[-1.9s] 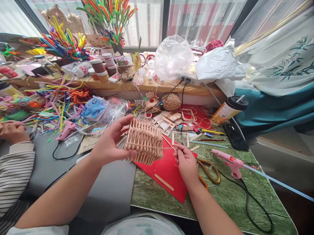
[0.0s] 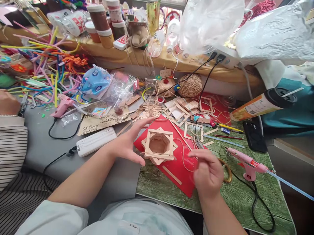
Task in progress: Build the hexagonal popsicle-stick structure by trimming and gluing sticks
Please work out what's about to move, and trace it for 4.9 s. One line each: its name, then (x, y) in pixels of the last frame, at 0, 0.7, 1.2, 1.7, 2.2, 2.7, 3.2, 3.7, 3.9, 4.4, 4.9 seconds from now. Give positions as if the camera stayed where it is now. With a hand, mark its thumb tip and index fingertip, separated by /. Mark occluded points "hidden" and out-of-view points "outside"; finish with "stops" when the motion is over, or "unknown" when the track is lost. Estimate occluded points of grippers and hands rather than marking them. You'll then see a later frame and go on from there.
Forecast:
short piece of twine: (184, 157) (182, 159) (184, 158) (183, 157) (176, 143) (176, 143) stops
left hand: (142, 166)/(151, 120) (146, 166)/(152, 128) (147, 164)/(152, 128) (149, 162)/(154, 128) (151, 160)/(156, 129) (150, 162)/(156, 130) (150, 160)/(156, 131) (150, 162)/(158, 131) (151, 163)/(158, 132) (148, 166)/(150, 149) (148, 161)/(147, 152)
right hand: (199, 158)/(195, 157) (201, 148)/(203, 147) (198, 144)/(198, 141) (186, 151)/(186, 145) (176, 160)/(174, 156) (180, 160)/(174, 156) (177, 162)/(173, 158) (174, 163)/(172, 155) (175, 164)/(173, 156) (179, 164)/(175, 159) (174, 164)/(175, 159)

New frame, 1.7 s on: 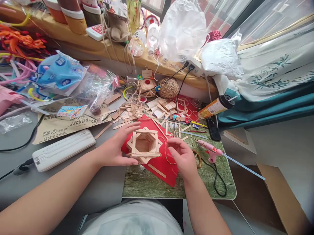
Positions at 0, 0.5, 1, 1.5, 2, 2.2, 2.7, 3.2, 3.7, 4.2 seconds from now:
short piece of twine: (167, 153) (161, 141) stops
left hand: (136, 163)/(140, 128) (138, 160)/(142, 129) (138, 162)/(142, 130) (137, 161)/(142, 131) (137, 163)/(144, 131) (138, 163)/(145, 132) (136, 167)/(138, 150) (135, 162)/(134, 153) (135, 166)/(140, 146) (136, 165)/(142, 130)
right hand: (170, 147)/(169, 141) (161, 156)/(160, 153) (165, 156)/(160, 153) (162, 158)/(159, 155) (160, 160)/(159, 152) (161, 161)/(159, 153) (164, 160)/(161, 156) (160, 160)/(161, 155) (163, 158)/(161, 154) (164, 158)/(162, 155)

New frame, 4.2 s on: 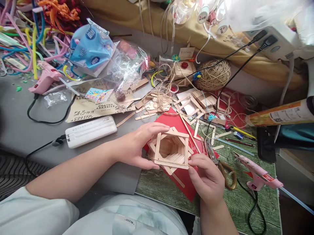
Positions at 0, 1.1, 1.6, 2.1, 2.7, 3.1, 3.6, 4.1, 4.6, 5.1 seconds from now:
hexagonal popsicle-stick structure: (170, 150) (171, 150) (172, 151) (171, 151) (176, 155) (174, 155) (177, 158) (177, 159) (177, 158) (179, 158)
short piece of twine: (192, 145) (195, 145) (195, 146) (193, 144) (202, 151) hidden hidden hidden hidden hidden
left hand: (156, 169)/(171, 131) (153, 162)/(166, 122) (152, 160)/(167, 129) (150, 171)/(167, 121) (149, 168)/(173, 145) (150, 164)/(164, 156) (153, 165)/(163, 159) (154, 165)/(164, 162) (154, 164)/(166, 162) (153, 163)/(168, 164)
right hand: (189, 168)/(188, 165) (191, 162)/(193, 160) (191, 162)/(191, 159) (189, 164)/(189, 163) (193, 171)/(196, 165) (184, 169)/(180, 168) (190, 170)/(185, 168) (192, 170)/(187, 168) (197, 169)/(191, 169) (190, 171)/(190, 169)

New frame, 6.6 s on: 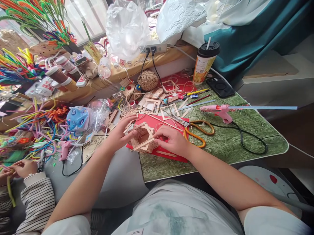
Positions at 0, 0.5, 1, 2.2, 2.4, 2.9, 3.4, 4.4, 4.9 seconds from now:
hexagonal popsicle-stick structure: (144, 138) (143, 137) (143, 134) (145, 132) (149, 134) (150, 135) stops
left hand: (137, 133)/(137, 118) (144, 150)/(130, 126) (144, 146)/(130, 124) (144, 142)/(134, 119) (149, 133)/(154, 122) (153, 133)/(158, 123) (151, 134)/(158, 122) (154, 138)/(159, 124) (154, 141)/(159, 124)
right hand: (155, 141)/(154, 140) (156, 140)/(155, 138) (156, 135)/(155, 134) (159, 132)/(157, 133) (160, 132)/(157, 132) (161, 131)/(158, 132) (163, 128)/(160, 128) (165, 131)/(163, 133) (163, 132)/(162, 135)

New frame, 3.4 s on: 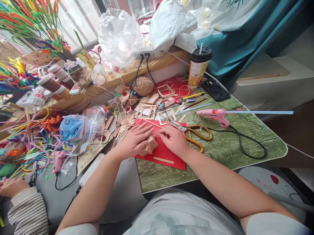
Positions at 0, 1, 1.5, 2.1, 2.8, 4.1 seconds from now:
left hand: (148, 141)/(154, 129) (150, 146)/(155, 131) (151, 148)/(155, 131) (151, 153)/(152, 128) (144, 149)/(149, 129) (145, 152)/(152, 127)
right hand: (159, 134)/(157, 135) (162, 137)/(160, 139) (160, 139)/(159, 141) stops

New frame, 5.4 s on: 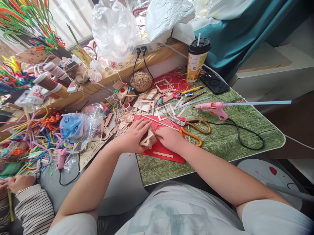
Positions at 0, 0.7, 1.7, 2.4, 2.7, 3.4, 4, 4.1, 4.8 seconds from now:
hexagonal popsicle-stick structure: (148, 137) (146, 136) (141, 135) stops
left hand: (145, 147)/(152, 123) (145, 148)/(146, 126) (141, 149)/(135, 123) (135, 148)/(134, 134) (135, 144)/(134, 136) (135, 143)/(133, 140) stops
right hand: (157, 135)/(157, 139) (156, 134)/(153, 135) (154, 140)/(151, 131) (152, 147)/(155, 145) (155, 142)/(158, 142) stops

